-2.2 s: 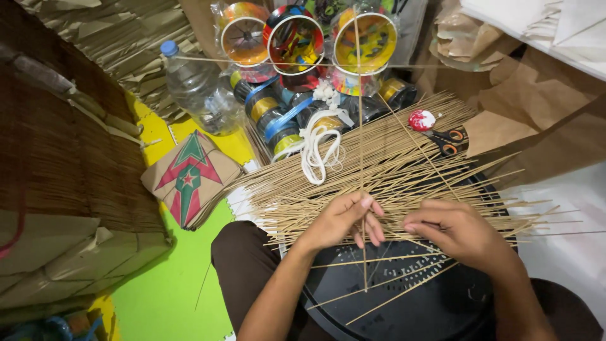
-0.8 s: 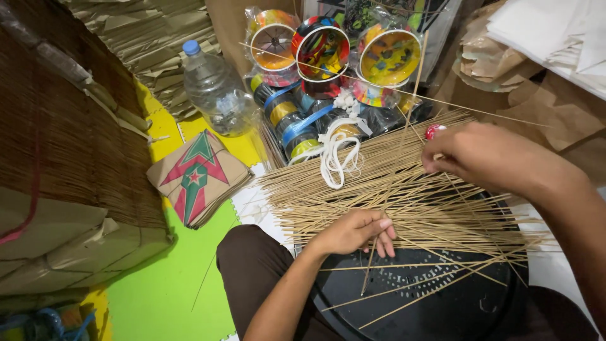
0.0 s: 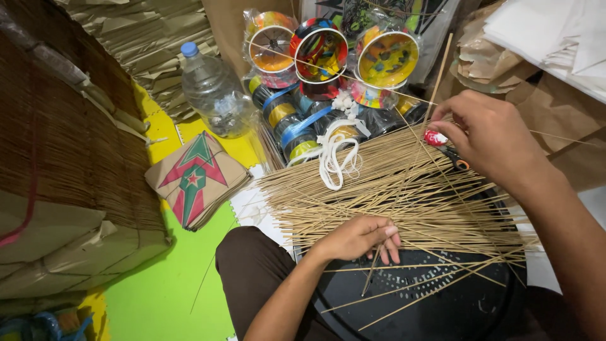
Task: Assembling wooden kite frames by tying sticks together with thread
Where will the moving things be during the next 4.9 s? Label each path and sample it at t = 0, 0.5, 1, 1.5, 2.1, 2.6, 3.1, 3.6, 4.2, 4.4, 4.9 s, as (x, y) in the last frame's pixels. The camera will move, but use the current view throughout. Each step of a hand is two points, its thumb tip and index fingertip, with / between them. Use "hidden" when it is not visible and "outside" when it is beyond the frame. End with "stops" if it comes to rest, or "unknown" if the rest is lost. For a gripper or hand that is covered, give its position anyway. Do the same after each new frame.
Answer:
cross-shaped wooden kite frame with thread: (413, 159) (417, 157) (417, 158) (418, 158) (418, 160) (419, 160) (418, 160) (417, 161) (416, 163) (416, 163) (367, 146)
left hand: (394, 229)/(396, 245) (396, 229)/(397, 245) (396, 230)/(398, 246) (398, 230)/(399, 246) (398, 231)/(399, 247) (397, 232)/(399, 248) (398, 232)/(400, 248) (397, 232)/(399, 247) (398, 233)/(398, 248) (397, 233)/(398, 248) (371, 208)/(376, 223)
right hand: (437, 126)/(440, 124) (438, 124)/(446, 108) (441, 124)/(446, 114) (442, 122)/(447, 115) (443, 121)/(447, 115) (444, 119)/(447, 114) (443, 117)/(448, 114) (444, 119)/(447, 114) (442, 120)/(445, 114) (442, 120)/(445, 116) (500, 119)/(507, 110)

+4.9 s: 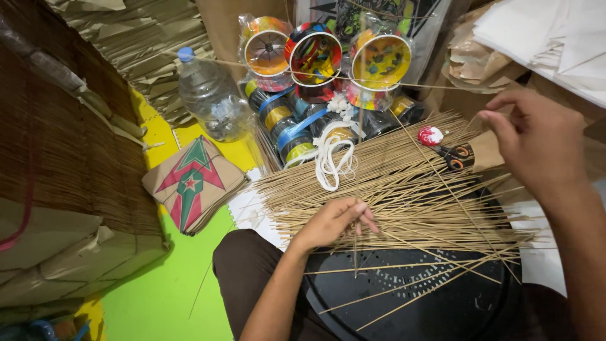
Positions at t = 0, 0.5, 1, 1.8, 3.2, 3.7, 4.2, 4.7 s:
cross-shaped wooden kite frame with thread: (360, 144) (360, 141) (361, 151) (377, 220) (343, 212) stops
left hand: (365, 206)/(371, 220) (364, 213)/(370, 228) (368, 213)/(373, 226) (396, 186)/(392, 175) (430, 169)/(441, 162) (438, 174)/(447, 166) (443, 175)/(452, 168) (446, 177)/(458, 169)
right hand: (489, 114)/(496, 104) (512, 128)/(582, 65) (508, 137)/(536, 122) (476, 155)/(494, 153) (475, 182)/(480, 174) (478, 183)/(482, 176) (478, 182)/(485, 177) (483, 180)/(485, 176)

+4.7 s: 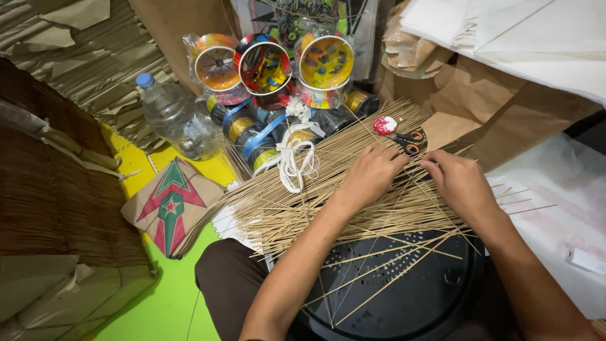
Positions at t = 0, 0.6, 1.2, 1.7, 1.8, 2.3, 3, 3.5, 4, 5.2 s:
left hand: (394, 168)/(403, 159) (402, 173)/(414, 175) (401, 176)/(415, 175) (403, 174)/(417, 176) (406, 174)/(417, 176) (414, 174)/(417, 177) (416, 177)/(418, 180) (417, 175)/(420, 178) (416, 174)/(422, 177) (416, 173)/(425, 175)
right hand: (425, 166)/(427, 161) (431, 176)/(427, 172) (432, 178)/(428, 172) (431, 179)/(426, 174) (430, 179)/(426, 174) (432, 183)/(426, 176) (433, 184)/(427, 179) (434, 182)/(428, 178) stops

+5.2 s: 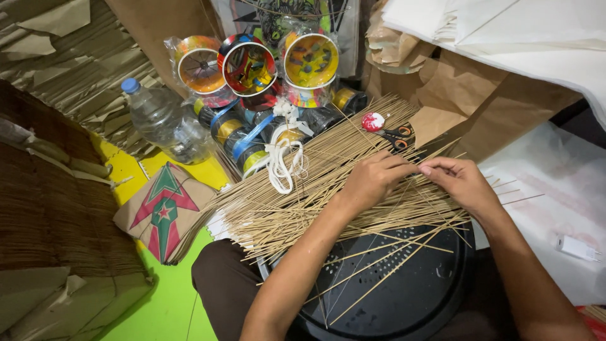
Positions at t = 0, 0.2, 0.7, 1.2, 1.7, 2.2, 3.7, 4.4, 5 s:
right hand: (423, 173)/(418, 170) (423, 174)/(417, 169) (424, 177)/(418, 174) (425, 175)/(418, 171) (424, 174)/(416, 170) (424, 186)/(417, 179) (425, 185)/(419, 161) (419, 186)/(419, 179) (426, 187)/(423, 181)

